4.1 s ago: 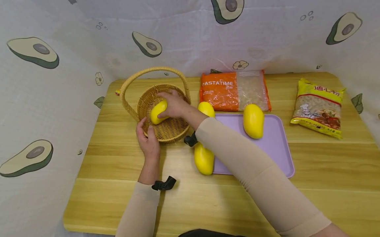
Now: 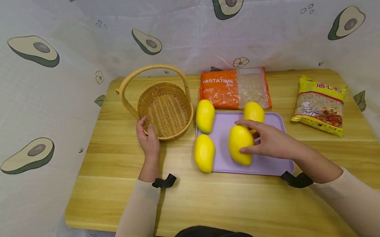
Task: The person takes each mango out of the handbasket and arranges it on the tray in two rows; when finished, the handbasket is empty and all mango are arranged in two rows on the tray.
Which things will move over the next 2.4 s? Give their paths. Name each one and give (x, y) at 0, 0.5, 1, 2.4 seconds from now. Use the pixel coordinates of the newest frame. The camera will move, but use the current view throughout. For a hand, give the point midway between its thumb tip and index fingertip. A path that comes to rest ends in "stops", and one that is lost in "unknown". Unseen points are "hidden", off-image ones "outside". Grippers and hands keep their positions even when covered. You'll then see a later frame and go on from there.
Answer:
yellow mango: (241, 145) (249, 152) (252, 153) (254, 153)
right hand: (245, 138) (255, 143) (257, 144) (261, 144)

